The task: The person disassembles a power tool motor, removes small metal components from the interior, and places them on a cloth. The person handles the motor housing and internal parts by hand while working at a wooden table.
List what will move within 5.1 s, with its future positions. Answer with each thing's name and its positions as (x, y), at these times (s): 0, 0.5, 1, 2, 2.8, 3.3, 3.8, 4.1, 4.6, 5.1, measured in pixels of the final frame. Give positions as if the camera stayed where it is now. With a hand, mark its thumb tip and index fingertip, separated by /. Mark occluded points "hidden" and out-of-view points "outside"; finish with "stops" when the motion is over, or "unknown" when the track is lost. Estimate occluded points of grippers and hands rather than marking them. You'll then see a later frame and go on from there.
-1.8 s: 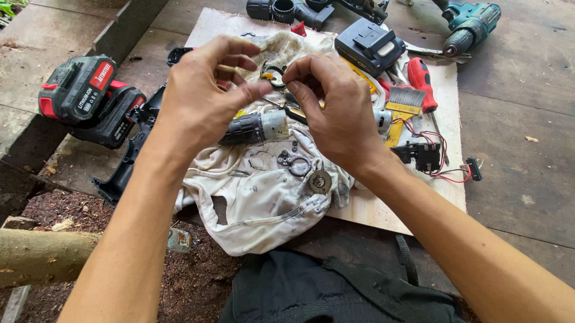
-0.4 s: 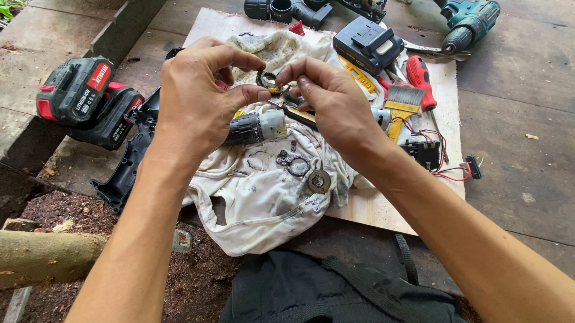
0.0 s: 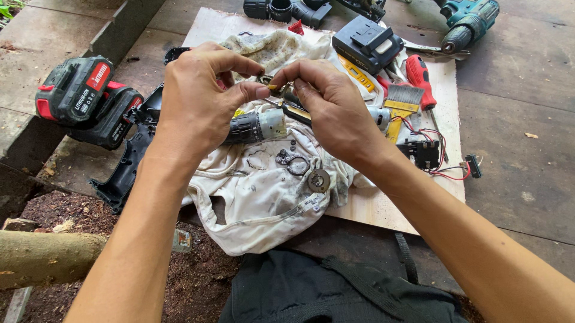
metal ring gear with wire clip: (270, 84) (272, 86) (270, 92) (276, 91) (270, 81) (269, 84) (274, 101) (268, 97) (267, 89) (271, 88)
left hand: (270, 95)/(259, 66) (265, 93)/(261, 82) (269, 103)/(263, 74) (273, 103)/(271, 69) (256, 94)/(263, 59) (257, 91)/(266, 68) (254, 110)/(275, 83) (257, 108)/(267, 80) (253, 99)/(259, 65) (240, 93)/(265, 65)
right hand: (293, 85)/(276, 86) (297, 87)/(278, 88) (299, 84)/(278, 85) (305, 86)/(290, 83) (307, 101)/(288, 92) (289, 100)/(265, 91) (295, 111)/(267, 109) (304, 104)/(286, 99) (314, 57)/(272, 92) (323, 53)/(271, 88)

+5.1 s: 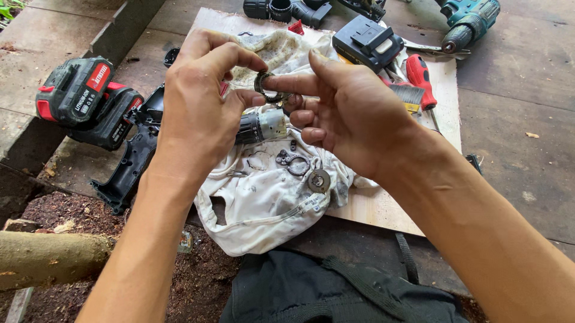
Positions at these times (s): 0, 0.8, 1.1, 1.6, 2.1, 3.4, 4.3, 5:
metal ring gear with wire clip: (269, 87) (262, 84) (256, 82) (259, 87) (255, 81) (260, 88) (262, 93) (248, 81)
left hand: (238, 93)/(263, 65) (252, 88)/(254, 62) (237, 86)/(248, 64) (232, 91)/(252, 65) (248, 84)/(248, 66) (248, 92)/(256, 70) (252, 93)/(259, 81) (246, 86)/(241, 61)
right hand: (321, 52)/(269, 87) (282, 67)/(254, 72) (296, 65)/(265, 83) (284, 88)/(271, 78) (289, 98)/(277, 74) (297, 81)/(275, 69) (314, 70)/(280, 89) (308, 93)/(287, 101)

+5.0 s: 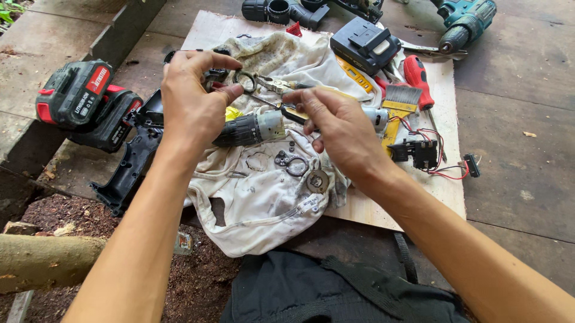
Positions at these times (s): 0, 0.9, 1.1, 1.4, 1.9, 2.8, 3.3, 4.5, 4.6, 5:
metal ring gear with wire clip: (244, 83) (246, 113) (246, 113) (246, 113) (246, 113) (246, 113) (246, 113) (254, 86) (255, 80) (256, 77)
drill gearbox housing with black chuck: (251, 129) (251, 129) (251, 129) (251, 129) (251, 129) (251, 129) (251, 129) (248, 127) (243, 126) (217, 102)
left hand: (243, 87)/(237, 63) (229, 137)/(233, 106) (239, 176)/(234, 155) (250, 208)/(241, 182) (243, 205)/(243, 198) (246, 211)/(230, 211) (237, 167)/(224, 157) (257, 147)/(236, 118) (255, 143)/(229, 116) (242, 121)/(216, 101)
right hand: (304, 94)/(283, 103) (264, 170)/(255, 152) (265, 193)/(258, 169) (268, 219)/(259, 190) (262, 215)/(263, 204) (265, 208)/(280, 195) (265, 105)/(265, 98) (269, 81)/(273, 79) (272, 76)/(274, 74) (277, 76)/(282, 72)

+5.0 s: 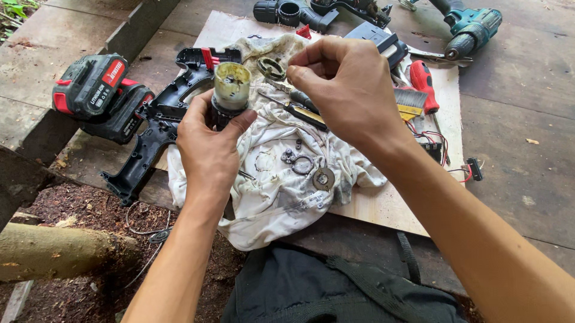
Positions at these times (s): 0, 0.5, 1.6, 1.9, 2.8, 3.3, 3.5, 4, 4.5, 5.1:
metal ring gear with wire clip: (271, 69) (270, 73) (236, 90) (235, 90) (237, 93) (232, 97) (232, 99) (231, 104) (230, 104) (232, 100)
drill gearbox housing with black chuck: (231, 93) (232, 98) (232, 111) (232, 112) (232, 114) (230, 113) (229, 114) (229, 119) stops
left hand: (255, 113)/(230, 93) (255, 121)/(232, 95) (266, 118)/(213, 104) (263, 118)/(213, 104) (258, 112)/(215, 104) (260, 122)/(212, 106) (257, 122)/(211, 106) (250, 117)/(209, 107) (254, 122)/(208, 110) (252, 114)/(210, 108)
right hand: (292, 69)/(296, 66) (292, 72)/(292, 64) (258, 94)/(260, 82) (253, 93)/(256, 81) (255, 99)/(262, 90) (253, 102)/(254, 90) (252, 103)/(254, 94) (249, 111)/(254, 98) (252, 119)/(250, 99) (248, 106)/(251, 92)

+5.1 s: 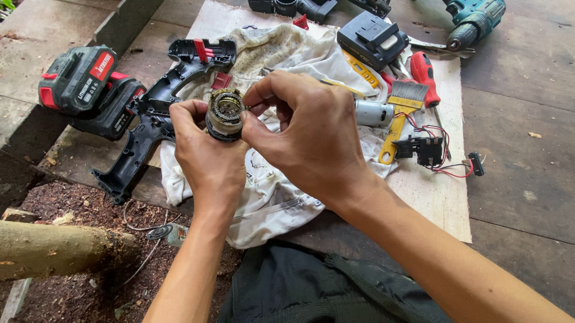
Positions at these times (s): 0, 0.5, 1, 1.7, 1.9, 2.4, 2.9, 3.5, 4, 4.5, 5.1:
metal ring gear with wire clip: (227, 106) (224, 110) (219, 103) (218, 105) (217, 105) (217, 103) (218, 104) (220, 99) (266, 95) (268, 124) (268, 124)
left hand: (249, 116)/(205, 110) (245, 121)/(203, 110) (247, 120)/(202, 106) (249, 122)/(202, 108) (246, 120)/(201, 108) (249, 126)/(201, 106) (253, 127)/(203, 108) (261, 124)/(203, 108) (260, 125)/(203, 108) (264, 130)/(206, 109) (274, 135)/(219, 112)
right hand: (244, 111)/(248, 96) (241, 118)/(243, 103) (232, 115)/(231, 106) (229, 112)/(231, 104) (232, 112)/(229, 100) (231, 111)/(227, 102) (233, 114)/(227, 102) (237, 98)/(239, 95) (273, 93)/(275, 91) (275, 102)/(270, 94) (249, 119)/(253, 104)

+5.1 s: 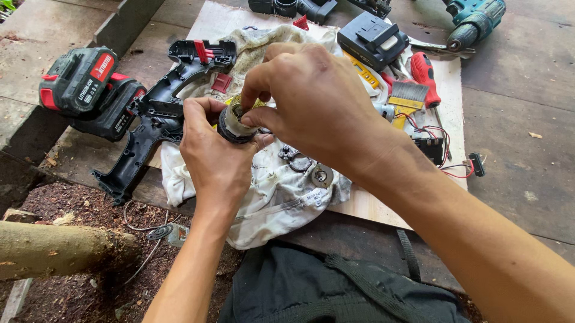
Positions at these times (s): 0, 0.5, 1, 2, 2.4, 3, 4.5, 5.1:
left hand: (274, 134)/(218, 111) (259, 120)/(219, 108) (256, 119)/(218, 108) (271, 128)/(210, 110) (274, 134)/(220, 114) (273, 131)/(218, 111) (274, 133)/(215, 110) (277, 135)/(225, 113)
right hand: (249, 118)/(253, 103) (244, 107)/(241, 97) (245, 101)/(252, 98) (267, 87)/(263, 84) (251, 118)/(249, 102) (251, 113)/(252, 104) (267, 85)/(274, 78) (266, 117)/(258, 109)

